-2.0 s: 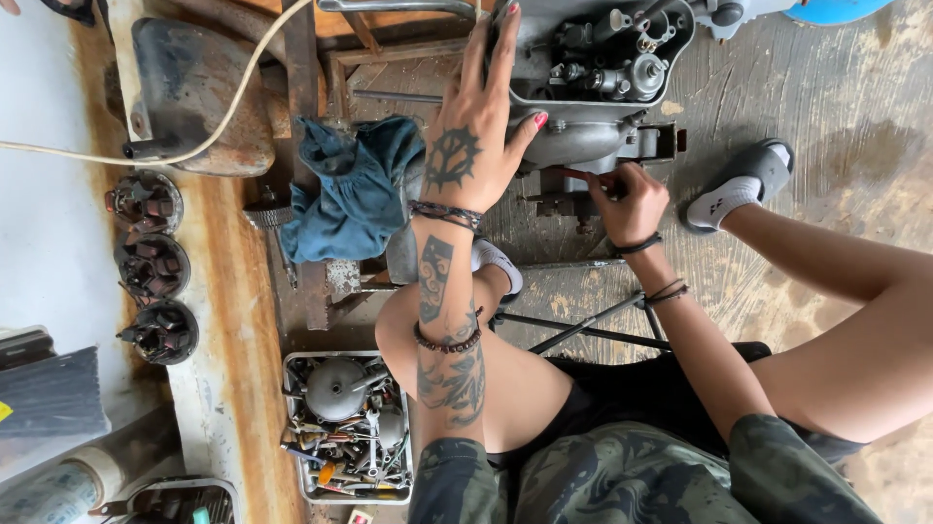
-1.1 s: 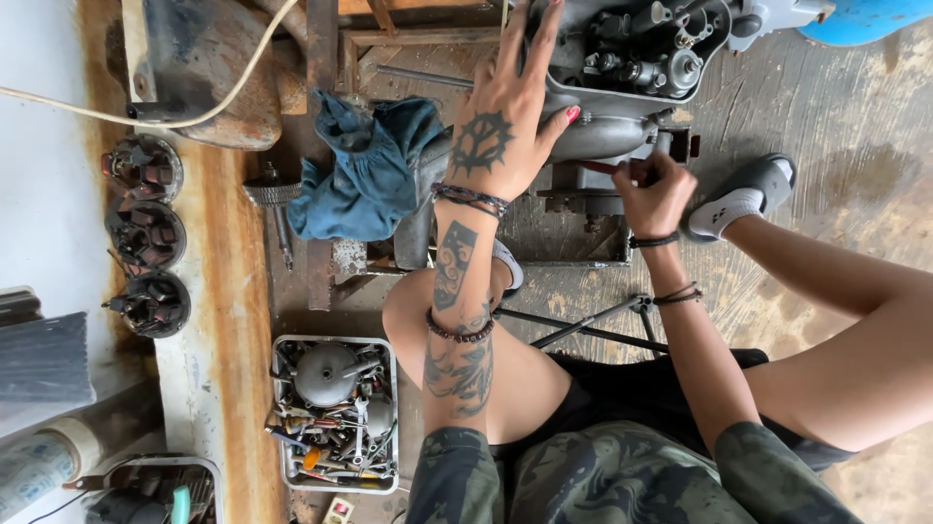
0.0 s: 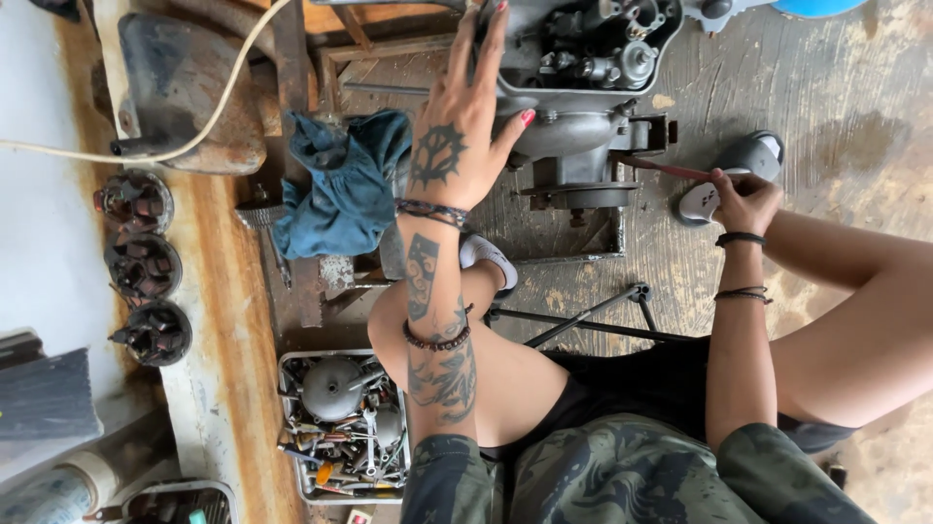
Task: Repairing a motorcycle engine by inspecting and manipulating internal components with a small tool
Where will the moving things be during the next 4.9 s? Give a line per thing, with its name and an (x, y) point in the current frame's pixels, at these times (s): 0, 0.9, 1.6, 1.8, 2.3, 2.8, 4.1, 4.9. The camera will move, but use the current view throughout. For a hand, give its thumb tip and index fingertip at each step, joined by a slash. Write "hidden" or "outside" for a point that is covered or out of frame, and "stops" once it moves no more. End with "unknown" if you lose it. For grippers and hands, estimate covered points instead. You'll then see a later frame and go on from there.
pink toothbrush: (674, 170) (644, 147) (623, 127) (574, 149) (538, 138) (618, 122) (425, 89) (435, 85)
left hand: (528, 110)/(499, 11) (536, 88)/outside (454, 51)/(446, 4) (472, 49)/(433, 4) (461, 29)/(440, 14) (461, 28)/outside (416, 110)/(415, 93) (434, 80)/(430, 83)
right hand: (709, 168)/(717, 179) (644, 183)/(644, 172) (612, 167)/(596, 164) (567, 181)/(558, 190) (547, 166)/(532, 183) (635, 137)/(651, 113) (672, 32)/(685, 4) (668, 35)/(668, 16)

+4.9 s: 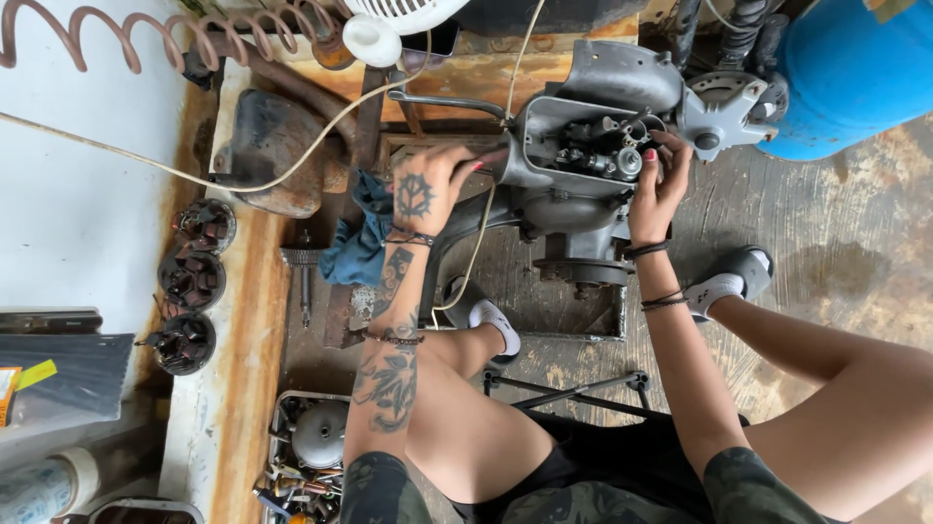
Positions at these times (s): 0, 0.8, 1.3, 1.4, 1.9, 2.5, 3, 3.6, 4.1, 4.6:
pink toothbrush: (478, 163) (478, 163) (473, 170) (477, 166) (483, 157) (403, 145) (551, 150) (666, 167) (672, 170) (677, 164)
left hand: (478, 159)/(474, 161) (477, 161)/(467, 152) (474, 171)/(464, 160) (487, 169)/(473, 158) (497, 156)/(489, 149) (403, 134)/(413, 132) (552, 142)/(559, 141) (587, 185)/(573, 131) (600, 188)/(593, 160) (600, 184)/(590, 160)
right hand: (657, 152)/(658, 140) (652, 151)/(654, 144) (653, 151)/(653, 143) (653, 152)/(653, 145) (648, 153)/(651, 144) (648, 150)/(654, 137) (569, 210)/(578, 165) (702, 188)/(697, 183) (688, 183)/(687, 191) (696, 183)/(693, 189)

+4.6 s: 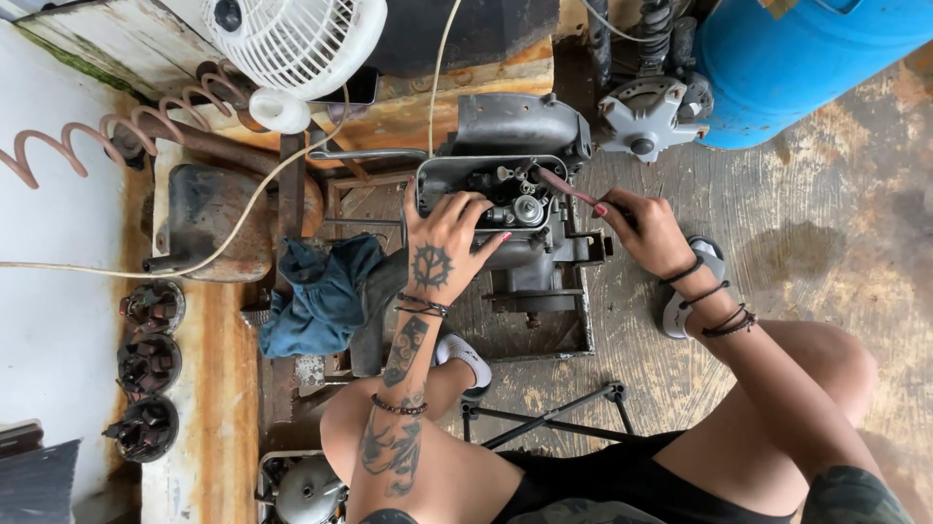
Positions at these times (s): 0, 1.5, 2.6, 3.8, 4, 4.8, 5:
pink toothbrush: (580, 195) (553, 244) (565, 240) (532, 247) (529, 249) (518, 245) (511, 250)
left hand: (503, 229)/(488, 208) (485, 212)/(493, 205) (488, 216)/(489, 209) (464, 203)/(453, 178) (468, 202)/(448, 170) (437, 210)/(422, 172) (435, 211)/(410, 164)
right hand: (600, 212)/(601, 217) (579, 251)/(579, 245) (585, 248)/(589, 244) (550, 252)/(549, 245) (546, 253)/(545, 246) (534, 253)/(532, 246) (528, 254)/(527, 249)

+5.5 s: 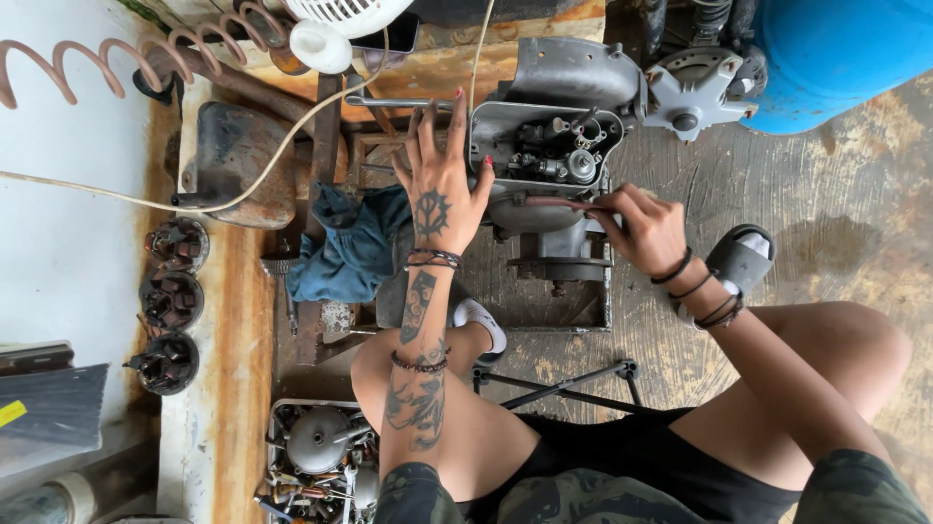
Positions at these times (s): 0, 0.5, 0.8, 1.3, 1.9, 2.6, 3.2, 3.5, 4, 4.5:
pink toothbrush: (574, 204) (616, 203) (616, 187) (620, 199) (624, 183) (597, 194) (599, 199) (593, 233) (603, 196) (601, 191)
left hand: (485, 162)/(460, 97) (481, 166)/(477, 108) (479, 165)/(474, 108) (485, 162)/(471, 109) (494, 164)/(478, 104) (559, 139)/(555, 109) (558, 136)/(555, 113) (556, 139)/(549, 115) (554, 141)/(549, 113) (557, 132)/(551, 110)
right hand: (593, 208)/(605, 207) (641, 204)/(630, 201) (639, 186)/(632, 187) (632, 201)/(642, 203) (628, 201)/(632, 174) (590, 212)/(594, 178) (594, 216)/(595, 183) (592, 249)/(592, 214) (602, 208)/(599, 187) (596, 206)/(599, 185)

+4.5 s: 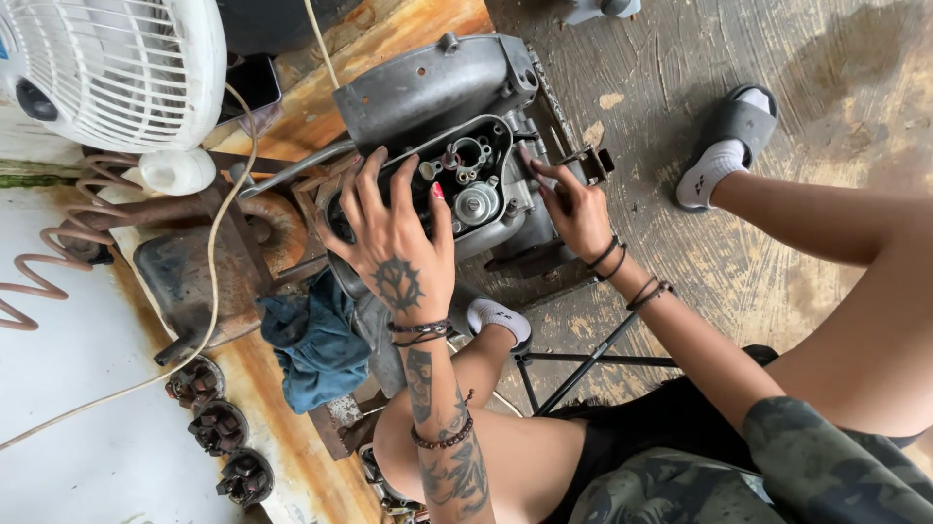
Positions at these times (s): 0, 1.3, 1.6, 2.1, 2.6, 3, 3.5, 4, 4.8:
pink toothbrush: (539, 175) (544, 188) (553, 195) (562, 181) (565, 177) (565, 172) (577, 203) (572, 217) (564, 193)
left hand: (434, 189)/(416, 166) (434, 190)/(416, 169) (435, 190)/(417, 168) (434, 191)/(417, 170) (432, 191)/(416, 170) (433, 192)/(417, 171) (437, 193)/(418, 171) (452, 196)/(422, 169) (488, 211)/(431, 164)
right hand: (542, 194)/(534, 170) (543, 199)/(536, 182) (551, 205)/(546, 189) (557, 191)/(552, 175) (559, 184)/(555, 171) (555, 175)/(554, 165) (567, 207)/(555, 205) (589, 220)/(585, 207) (584, 210)/(573, 202)

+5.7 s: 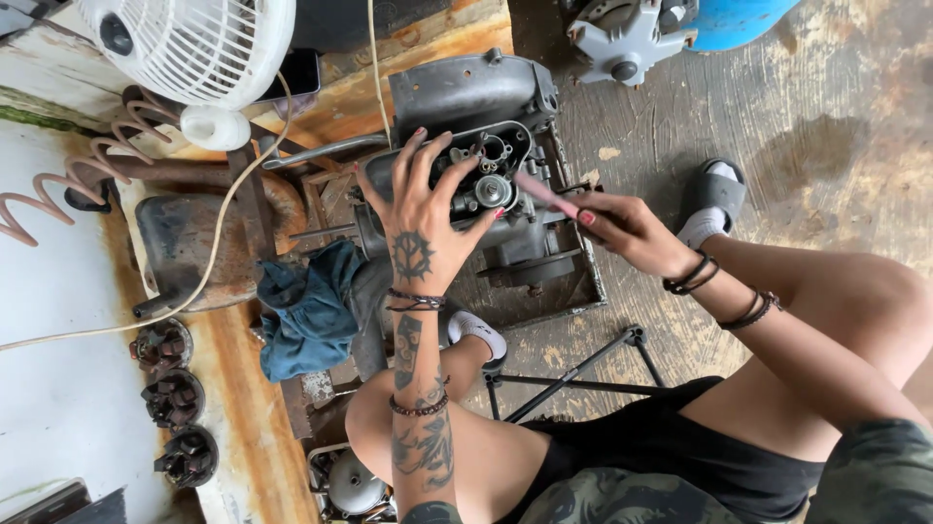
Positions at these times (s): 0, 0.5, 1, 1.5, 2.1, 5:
pink toothbrush: (561, 204) (526, 187) (558, 194) (565, 200) (565, 184) hidden
left hand: (498, 208)/(478, 165) (495, 206)/(476, 183) (492, 208)/(473, 181) (468, 212)/(456, 196) (448, 207)/(444, 200) (369, 246)/(372, 269)
right hand: (581, 216)/(558, 208) (559, 201)/(541, 201) (593, 202)/(579, 209) (596, 205)/(583, 207) (599, 192)/(584, 192) (559, 317)/(558, 314)

